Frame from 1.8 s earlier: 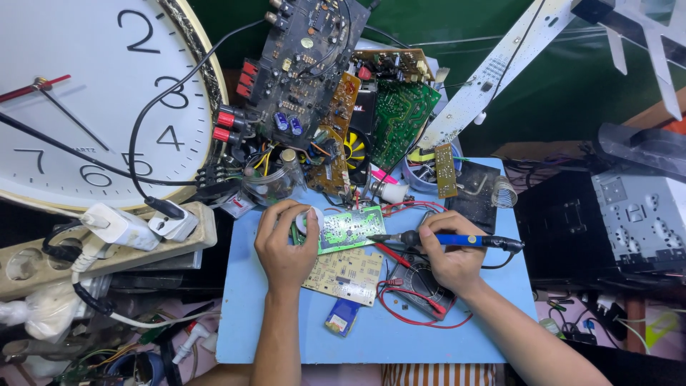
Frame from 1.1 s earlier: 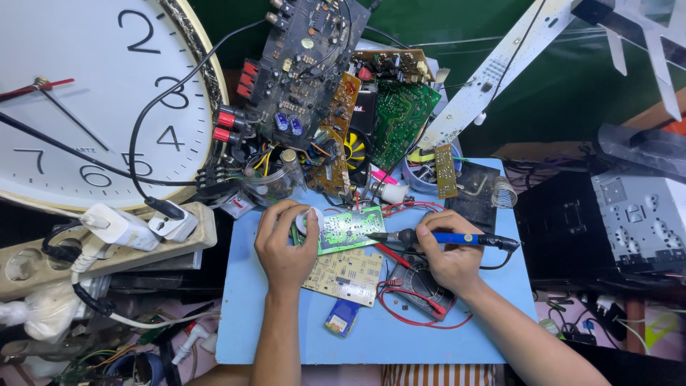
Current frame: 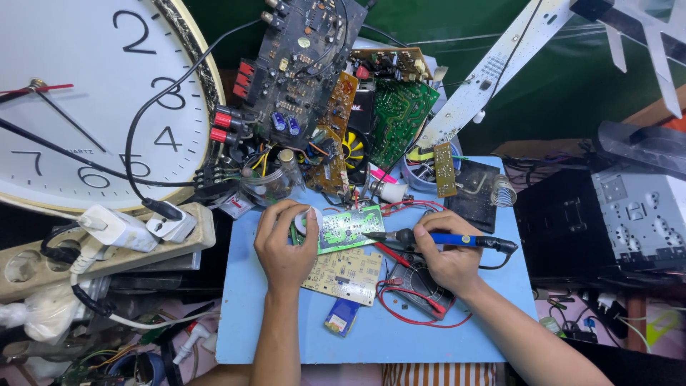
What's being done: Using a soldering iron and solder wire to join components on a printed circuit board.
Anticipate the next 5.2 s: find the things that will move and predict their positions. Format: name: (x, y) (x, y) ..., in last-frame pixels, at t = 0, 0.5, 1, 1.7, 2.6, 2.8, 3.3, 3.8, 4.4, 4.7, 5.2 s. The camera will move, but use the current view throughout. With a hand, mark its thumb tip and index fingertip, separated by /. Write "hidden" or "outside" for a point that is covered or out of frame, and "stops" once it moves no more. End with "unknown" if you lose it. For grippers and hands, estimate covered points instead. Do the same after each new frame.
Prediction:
blue and black soldering iron: (442, 238) (441, 240) (440, 240) (440, 240) (440, 237) (439, 246) (437, 255) stops
right hand: (415, 221)/(419, 235) (416, 222)/(417, 236) (414, 223)/(418, 237) (408, 228)/(416, 237) (413, 223)/(419, 233) (410, 231)/(416, 239) (405, 239)/(413, 246) (404, 242)/(414, 243) (403, 241)/(415, 246) stops

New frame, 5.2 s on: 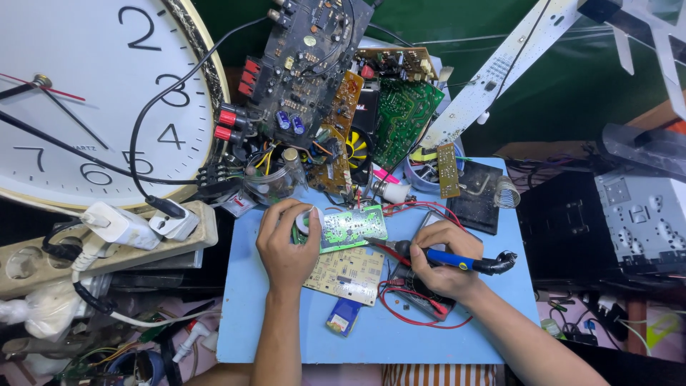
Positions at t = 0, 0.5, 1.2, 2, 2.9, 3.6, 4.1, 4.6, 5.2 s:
blue and black soldering iron: (441, 257) (439, 260) (436, 264) (439, 256) (440, 250) (444, 240) (446, 233) stops
right hand: (410, 243)/(419, 249) (408, 245)/(418, 252) (407, 246)/(416, 255) (410, 238)/(418, 248) (411, 234)/(420, 245) (418, 223)/(425, 234) (424, 220)/(429, 228) stops

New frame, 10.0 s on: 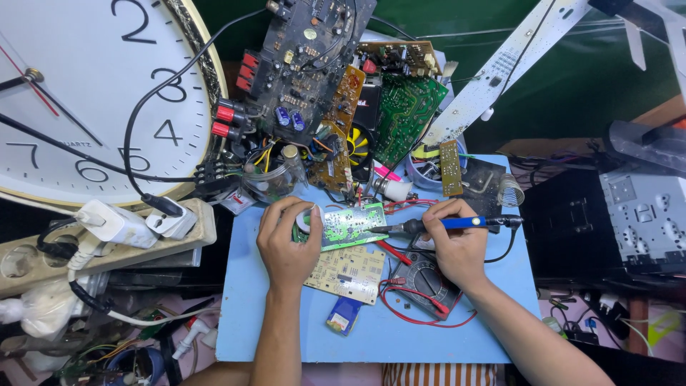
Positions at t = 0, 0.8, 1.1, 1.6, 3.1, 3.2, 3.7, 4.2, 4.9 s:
blue and black soldering iron: (448, 223) (448, 222) (448, 221) (449, 221) (448, 222) (449, 224) (445, 235) (445, 239) (447, 242)
right hand: (424, 211)/(430, 220) (425, 211)/(429, 220) (426, 211)/(430, 220) (426, 211)/(430, 221) (425, 212)/(429, 221) (428, 211)/(432, 221) (419, 221)/(426, 230) stops

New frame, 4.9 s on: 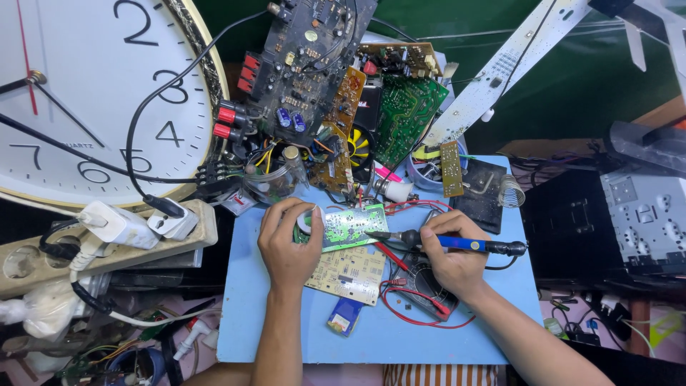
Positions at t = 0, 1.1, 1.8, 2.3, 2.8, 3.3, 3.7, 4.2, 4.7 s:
blue and black soldering iron: (448, 242) (448, 230) (450, 231) (449, 232) (446, 232) (447, 234) (447, 235) (445, 228) (446, 226)

